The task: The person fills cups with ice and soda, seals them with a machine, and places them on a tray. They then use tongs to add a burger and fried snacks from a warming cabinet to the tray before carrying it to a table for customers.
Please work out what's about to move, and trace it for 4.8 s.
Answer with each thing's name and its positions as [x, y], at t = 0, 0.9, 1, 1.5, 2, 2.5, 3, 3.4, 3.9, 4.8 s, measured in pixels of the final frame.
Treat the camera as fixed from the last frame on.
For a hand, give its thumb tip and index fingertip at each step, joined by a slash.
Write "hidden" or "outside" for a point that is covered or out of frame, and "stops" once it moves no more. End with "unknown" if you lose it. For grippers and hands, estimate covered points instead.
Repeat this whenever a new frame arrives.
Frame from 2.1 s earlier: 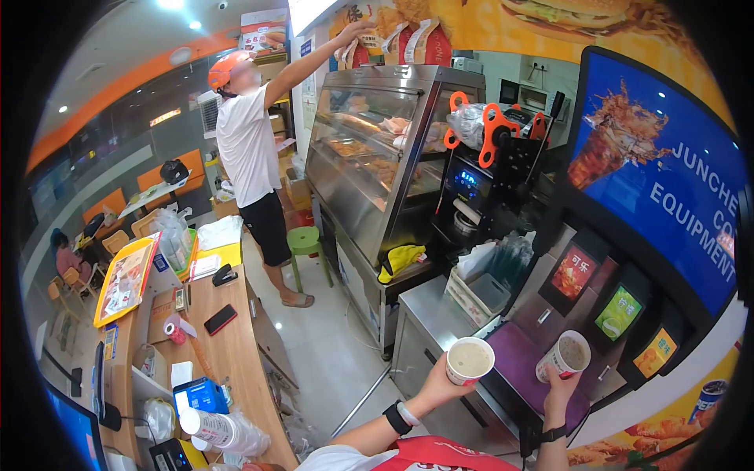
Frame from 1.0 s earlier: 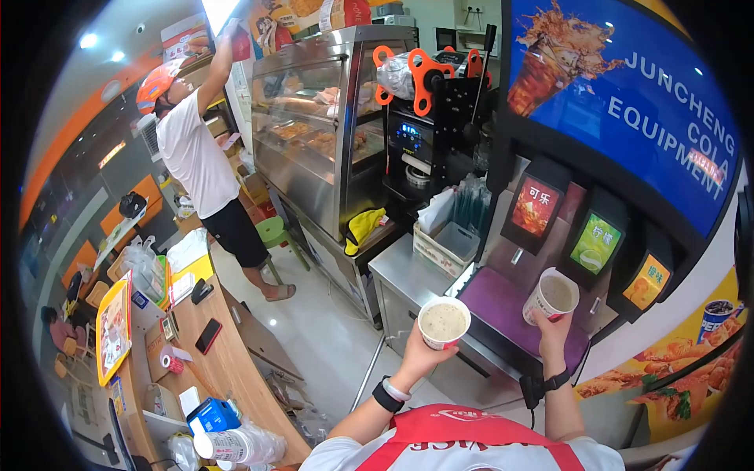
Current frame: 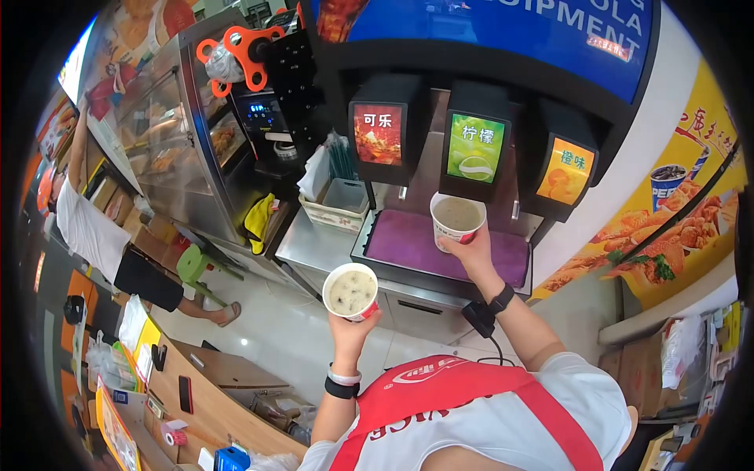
paper cup of cola (dark seal): [351, 294] [353, 295] [354, 294] [356, 291] [324, 302] [276, 311] [252, 306] [240, 259] [254, 225] [268, 197]
paper cup of cola (white seal): [457, 221] [458, 220] [457, 222] [459, 227] [442, 234] [370, 253] [303, 258] [302, 228] [309, 225] [307, 225]
left hand: [380, 312]/[358, 289] [381, 314]/[357, 289] [381, 313]/[358, 289] [376, 313]/[340, 285] [345, 321]/[310, 296] [299, 332]/[273, 304] [274, 323]/[257, 301] [257, 274]/[247, 257] [262, 243]/[261, 224] [269, 223]/[284, 190]
right hand: [441, 240]/[464, 206] [441, 241]/[464, 203] [442, 244]/[463, 208] [449, 246]/[465, 215] [435, 252]/[450, 222] [365, 280]/[374, 247] [300, 284]/[309, 246] [295, 248]/[311, 224] [300, 242]/[321, 222] [246, 208]/[276, 170]

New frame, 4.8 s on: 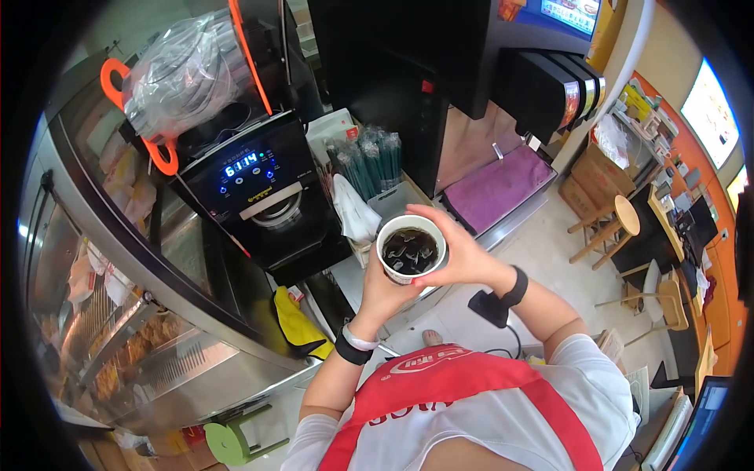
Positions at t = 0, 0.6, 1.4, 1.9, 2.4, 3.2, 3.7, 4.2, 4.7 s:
paper cup of cola (dark seal): [410, 251] [340, 226] [268, 223] [280, 253] [273, 210] hidden hidden hidden hidden
black sliding cup holder of the sealer: [280, 217] [280, 217] [297, 261] [296, 263] [281, 217] [292, 221] stops
sealer lever with black grip: hidden hidden hidden hidden hidden outside [381, 159] [384, 157] [372, 108]
left hand: [426, 279]/[397, 234] [308, 258]/[309, 253] [316, 309]/[327, 309] [312, 312]/[331, 315] [282, 251]/[299, 257] [278, 225]/[280, 233] stops
right hand: [418, 282]/[414, 206] [353, 237]/[322, 184] [279, 235]/[254, 188] [291, 260]/[266, 228] outside outside [388, 187]/[384, 190] [387, 189]/[385, 192] [373, 127]/[374, 136]

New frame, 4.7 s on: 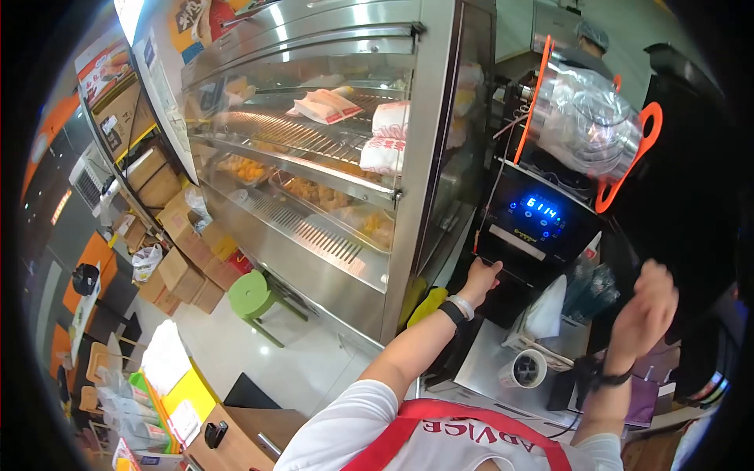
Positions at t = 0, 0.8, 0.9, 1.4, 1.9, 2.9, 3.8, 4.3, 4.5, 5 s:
paper cup of cola (dark seal): hidden hidden hidden hidden [504, 265] [496, 277] outside outside outside outside
black sliding cup holder of the sealer: [510, 267] [506, 267] [507, 266] [508, 267] [497, 279] [482, 295] hidden hidden hidden [481, 291]
red piercing pin on a string: [476, 241] [476, 241] [476, 241] [470, 260] [525, 274] hidden hidden hidden hidden hidden
left hand: [502, 260]/[495, 262] [502, 261]/[494, 263] [502, 261]/[493, 262] [492, 256]/[493, 251] [480, 305]/[473, 305] [464, 322]/[471, 312] outside/[298, 470] outside outside [326, 413]/[323, 410]
right hand: [645, 308]/[637, 309] [677, 143]/[678, 128] [665, 198]/[668, 178] [472, 260]/[470, 243] [531, 264]/[534, 255] [504, 290]/[501, 245] [356, 470]/[296, 462] [339, 445]/[298, 435] [338, 448]/[300, 434] [439, 435]/[433, 403]

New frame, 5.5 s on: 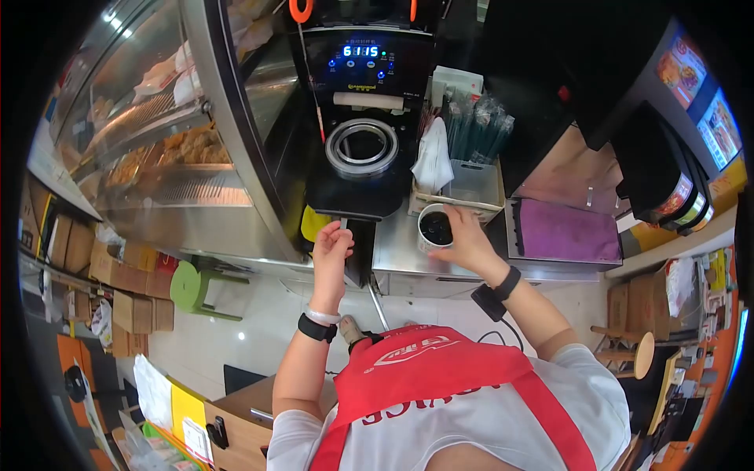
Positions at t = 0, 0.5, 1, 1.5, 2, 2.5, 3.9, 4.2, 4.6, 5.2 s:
paper cup of cola (white seal): [436, 228] [431, 224] [435, 158] [351, 130] [362, 140] stops
black sliding cup holder of the sealer: [358, 160] [359, 159] [360, 158] [358, 161] [361, 155] [372, 133] [366, 131] [362, 131] [369, 133] [369, 130]
sealer lever with black grip: hidden hidden hidden hidden hidden outside [494, 112] [480, 121] [497, 65] outside
left hand: [347, 233]/[341, 225] [334, 202]/[341, 208] [345, 210]/[353, 211] [344, 211]/[355, 220] [344, 205]/[356, 216] [364, 130]/[367, 142] [364, 131]/[358, 134] stops
right hand: [436, 252]/[449, 206] [423, 239]/[447, 198] [427, 180]/[446, 120] [352, 146]/[357, 98] [403, 38]/[402, 21] outside [471, 146]/[479, 147] [467, 170]/[460, 164] [507, 89]/[495, 105] outside

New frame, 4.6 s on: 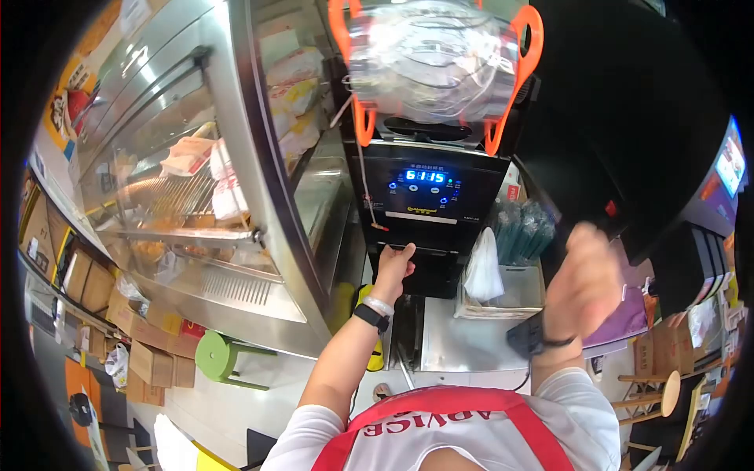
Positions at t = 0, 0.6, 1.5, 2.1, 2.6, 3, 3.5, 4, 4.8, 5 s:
paper cup of cola (white seal): [414, 262] [414, 262] [414, 262] [414, 262] [411, 261] [454, 321] [430, 379] [418, 381] [359, 401] [295, 432]
black sliding cup holder of the sealer: [417, 246] [416, 245] [422, 243] [412, 286] [411, 287] [413, 281] stops
sealer lever with black grip: [583, 257] [556, 3] hidden hidden hidden hidden hidden hidden hidden hidden
red piercing pin on a string: [379, 226] [379, 226] [389, 246] [423, 251] [414, 254] [405, 257] [389, 262] [389, 262] hidden hidden
wrapped green straws: hidden hidden hidden hidden hidden hidden hidden [515, 229] [555, 265] [368, 293]
left hand: [413, 243]/[405, 248] [412, 243]/[407, 247] [410, 247]/[408, 241] [377, 314]/[397, 320] [360, 286]/[393, 279] [412, 384]/[406, 371] [443, 412]/[436, 360] [436, 412]/[433, 375] [381, 434]/[333, 396] [323, 463]/[270, 433]
right hand: [593, 306]/[573, 296] outside [393, 260]/[389, 249] [425, 246]/[424, 240] [409, 290]/[406, 240] [455, 350]/[446, 288] [508, 242]/[514, 238] [508, 247]/[515, 242] [607, 275]/[604, 260] [455, 364]/[444, 328]

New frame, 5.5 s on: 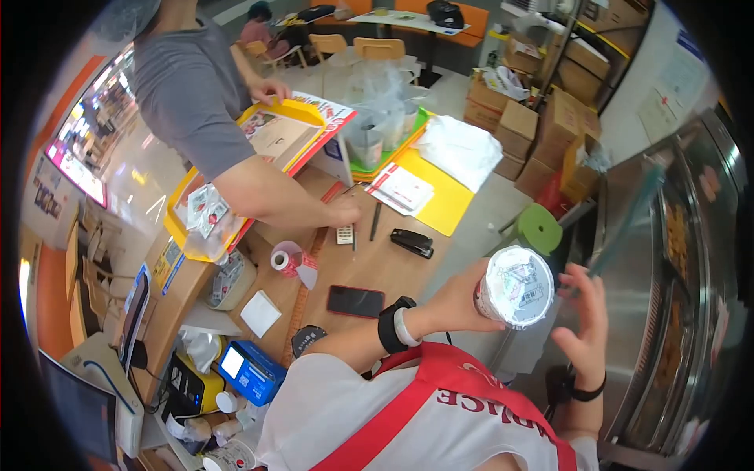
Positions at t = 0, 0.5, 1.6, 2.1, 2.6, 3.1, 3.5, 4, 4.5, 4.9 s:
paper cup of cola (dark seal): [309, 340] [309, 340] [309, 340] [309, 340] [309, 340] [309, 340] [312, 346] [313, 346] [298, 317] [294, 284]
paper cup of cola (white seal): [514, 288] [452, 224] [258, 86] [248, 113] [244, 108] stops
wrapped green straws: [621, 230] [401, 159] [232, 33] [215, 75] [206, 63] [192, 168] [203, 170] [201, 160] stops
left hand: [502, 326]/[504, 265] [465, 254]/[434, 216] [312, 182]/[280, 168] [309, 180]/[280, 170] [307, 178]/[280, 167] [311, 257]/[290, 252] [330, 338]/[288, 346] [331, 340]/[290, 349] [320, 315]/[270, 325] [325, 276]/[248, 295]
right hand: [555, 341]/[579, 273] [473, 245]/[443, 186] [252, 82]/[256, 55] [239, 113]/[241, 90] [235, 84]/[230, 81] [217, 175]/[208, 174] [229, 188]/[219, 189] [235, 209]/[223, 208] [283, 251]/[254, 251] [338, 282]/[265, 281]

